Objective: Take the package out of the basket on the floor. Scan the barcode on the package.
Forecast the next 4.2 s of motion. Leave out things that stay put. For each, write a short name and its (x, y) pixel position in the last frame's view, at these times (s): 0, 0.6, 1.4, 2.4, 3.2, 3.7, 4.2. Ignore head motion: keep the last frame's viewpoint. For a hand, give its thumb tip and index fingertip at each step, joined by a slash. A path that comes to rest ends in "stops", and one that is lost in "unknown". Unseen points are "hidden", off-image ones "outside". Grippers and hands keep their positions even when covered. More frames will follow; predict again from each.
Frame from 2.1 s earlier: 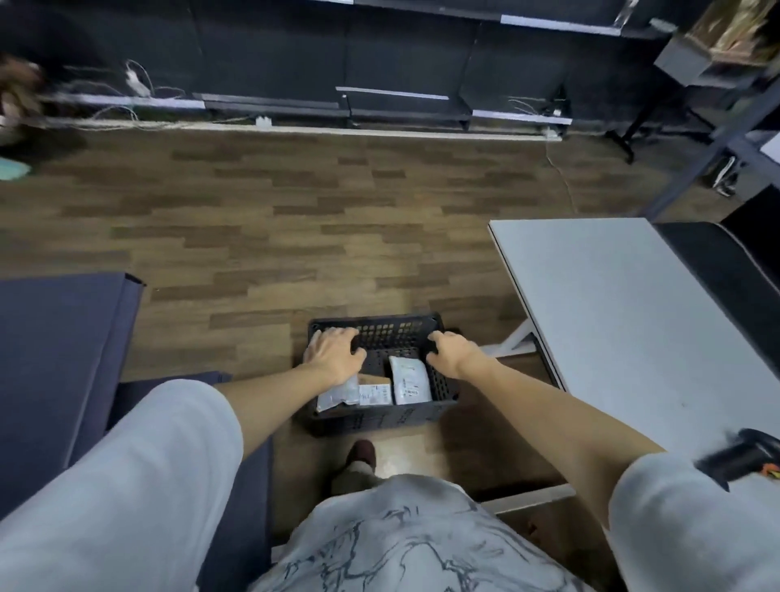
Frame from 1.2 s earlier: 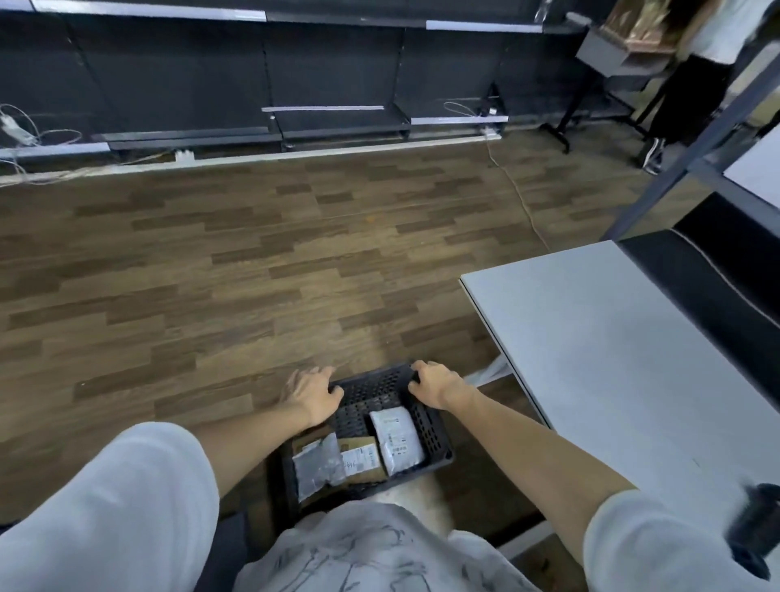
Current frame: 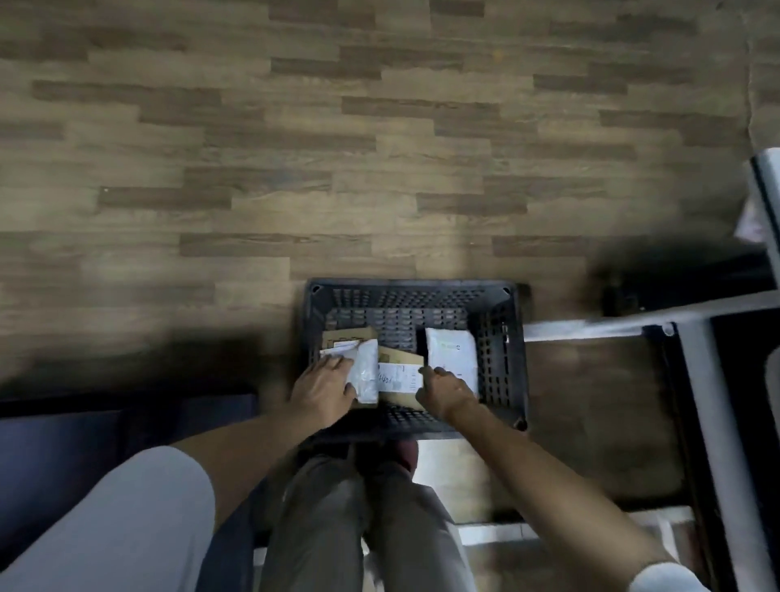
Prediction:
small white plastic mailer package: (356, 371) (354, 371) (402, 351) outside outside outside outside
left hand: (353, 378)/(351, 350) (350, 375)/(350, 355) (359, 365)/(358, 338) outside unknown
right hand: (422, 389)/(425, 369) (371, 371)/(384, 364) (428, 362)/(430, 358) outside unknown

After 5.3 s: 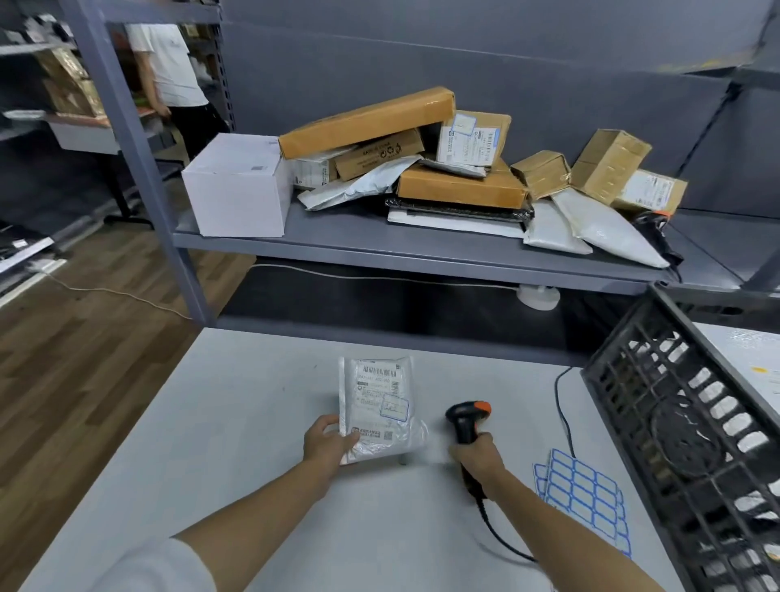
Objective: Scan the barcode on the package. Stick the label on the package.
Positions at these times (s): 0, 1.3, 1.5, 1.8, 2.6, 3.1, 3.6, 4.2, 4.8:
small white plastic mailer package: (379, 406) (383, 428) (369, 455) (358, 463) (381, 472) (377, 481) stops
black and orange barcode scanner: (467, 437) (461, 419) (464, 424) (461, 422) (446, 424) stops
partly used sheet of blue-bordered labels: (583, 497) (583, 497) (583, 497) (583, 497) (583, 497) (584, 529) (581, 530) (537, 402) (398, 422)
small blue-bordered handwritten sticker: (568, 571) (568, 571) hidden hidden hidden (582, 550) (579, 549) (527, 422) (399, 431)
left hand: (360, 438)/(350, 424) (362, 453)/(352, 437) (342, 477)/(332, 461) (327, 488)/(319, 476) (349, 490)/(343, 485) (341, 484)/(327, 466) (331, 485)/(320, 464) (373, 448)/(359, 440) (381, 419)/(383, 412)
right hand: (453, 454)/(469, 445) (444, 416)/(445, 418) (448, 441)/(454, 421) (443, 446)/(464, 415) (559, 480)/(581, 483) (589, 532)/(626, 543) (575, 526)/(645, 552) (550, 402)/(560, 412) (418, 400)/(437, 377)

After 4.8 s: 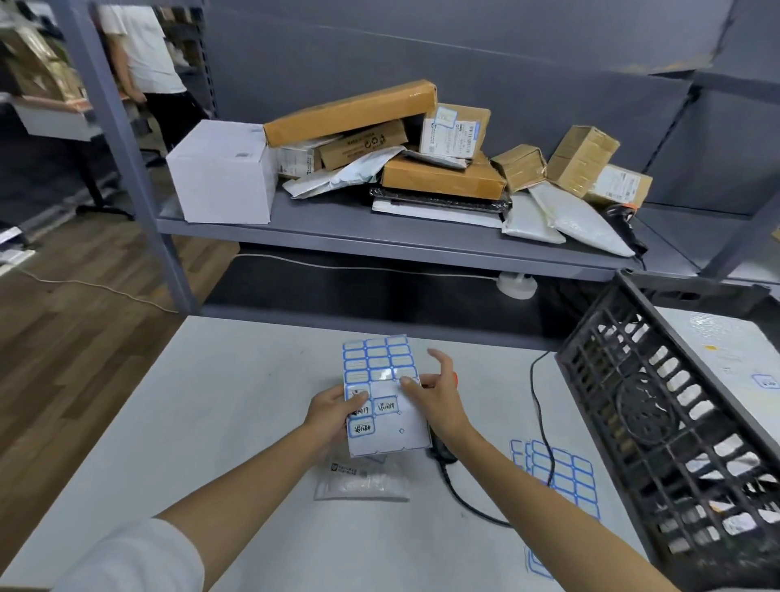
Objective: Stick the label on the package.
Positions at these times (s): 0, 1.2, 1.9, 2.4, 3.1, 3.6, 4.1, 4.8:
partly used sheet of blue-bordered labels: (384, 395) (368, 420) (311, 407) (306, 400) (309, 407) (315, 416) (347, 426) (550, 505)
small blue-bordered handwritten sticker: (385, 405) (374, 407) (396, 418) (377, 440) stops
left hand: (368, 397)/(369, 391) (353, 398)/(354, 390) (293, 391)/(293, 388) (288, 387)/(287, 384) (290, 393)/(291, 388) (297, 397)/(299, 393) (336, 413)/(339, 401) (333, 447)/(327, 445)
right hand: (403, 378)/(421, 357) (381, 405)/(382, 402) (404, 421)/(407, 423) (378, 439)/(389, 435) (391, 477)/(381, 454) (402, 418)/(399, 408) (376, 405)/(383, 392) (572, 498)/(579, 493)

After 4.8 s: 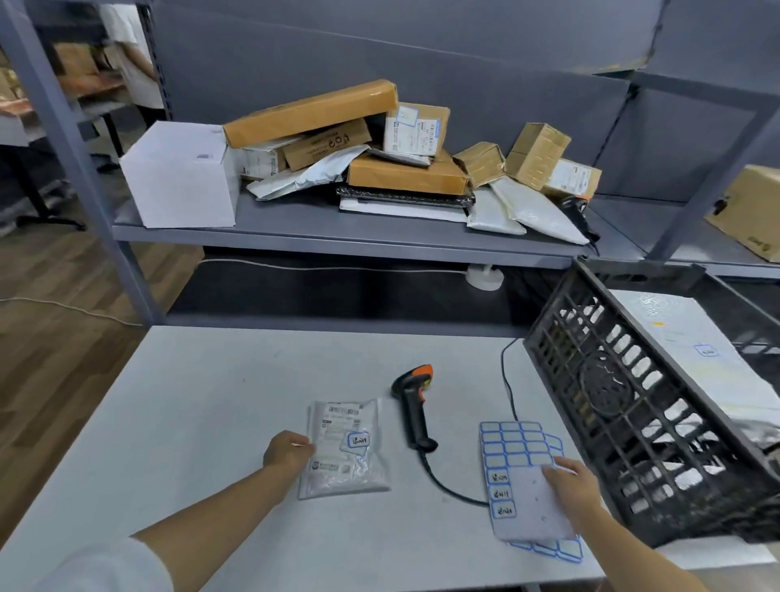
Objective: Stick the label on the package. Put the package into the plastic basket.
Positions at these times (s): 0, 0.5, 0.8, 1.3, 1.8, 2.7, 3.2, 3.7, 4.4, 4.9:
small white plastic mailer package: (344, 448) (350, 446) (355, 445) (333, 403) (319, 412) (596, 417) (740, 415) (754, 327) (697, 315) (680, 323)
partly used sheet of blue-bordered labels: (524, 481) (536, 489) (537, 470) stops
small blue-bordered handwritten sticker: (358, 439) (359, 439) (369, 437) (351, 395) (344, 403) (615, 408) (759, 407) outside (708, 311) (700, 320)
left hand: (312, 446)/(306, 445) (329, 455)/(305, 448) (338, 455)/(311, 460) (308, 418)/(304, 415) (298, 421)/(289, 415) (547, 416)/(538, 411) (678, 407)/(655, 402) (698, 320)/(690, 323) (614, 292)/(602, 278) (588, 318)/(571, 304)
right hand: (544, 473)/(550, 468) (554, 476)/(583, 474) (511, 423)/(528, 417) (413, 373)/(409, 365) (406, 379)/(406, 360) (684, 391)/(676, 371) outside outside (705, 310)/(699, 314) (694, 316)/(692, 311)

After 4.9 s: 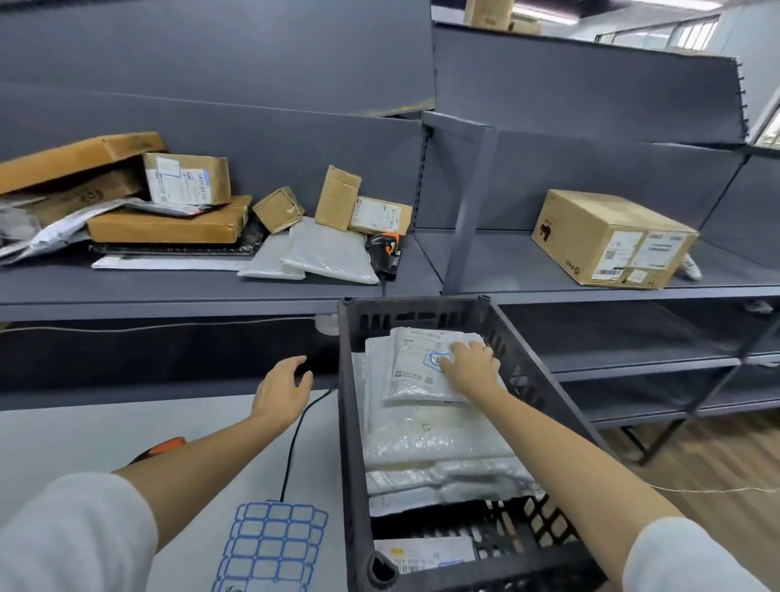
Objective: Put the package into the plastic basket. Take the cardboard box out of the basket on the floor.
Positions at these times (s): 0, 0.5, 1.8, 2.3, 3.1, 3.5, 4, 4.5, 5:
left hand: (307, 371)/(302, 355) (259, 419)/(247, 396) unknown
right hand: (442, 356)/(452, 348) (339, 349)/(338, 342) outside unknown

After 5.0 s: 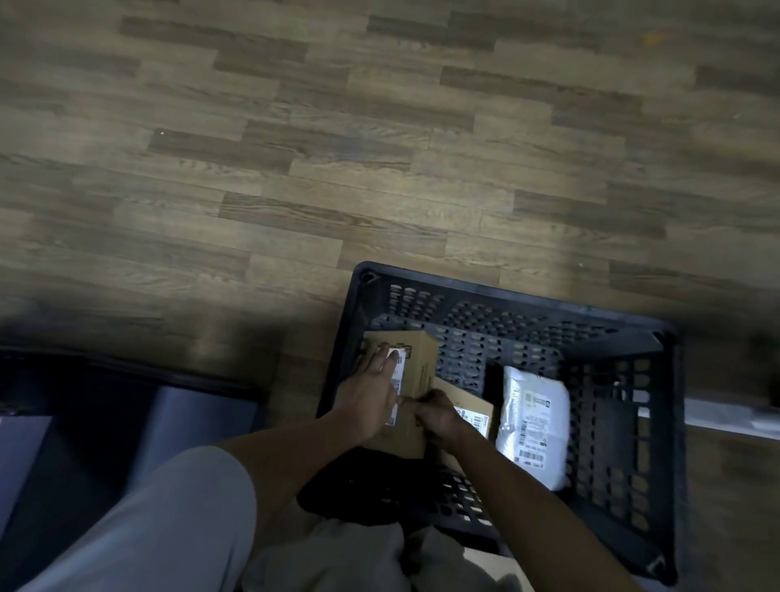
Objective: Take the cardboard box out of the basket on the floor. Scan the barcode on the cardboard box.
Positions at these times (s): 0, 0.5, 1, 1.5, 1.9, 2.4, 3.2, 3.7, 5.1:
brown cardboard box with shipping label: (399, 392) (523, 399) hidden hidden hidden hidden hidden hidden hidden
left hand: (393, 379)/(395, 341) (455, 376)/(451, 312) unknown
right hand: (394, 400)/(407, 402) (573, 430)/(557, 412) unknown

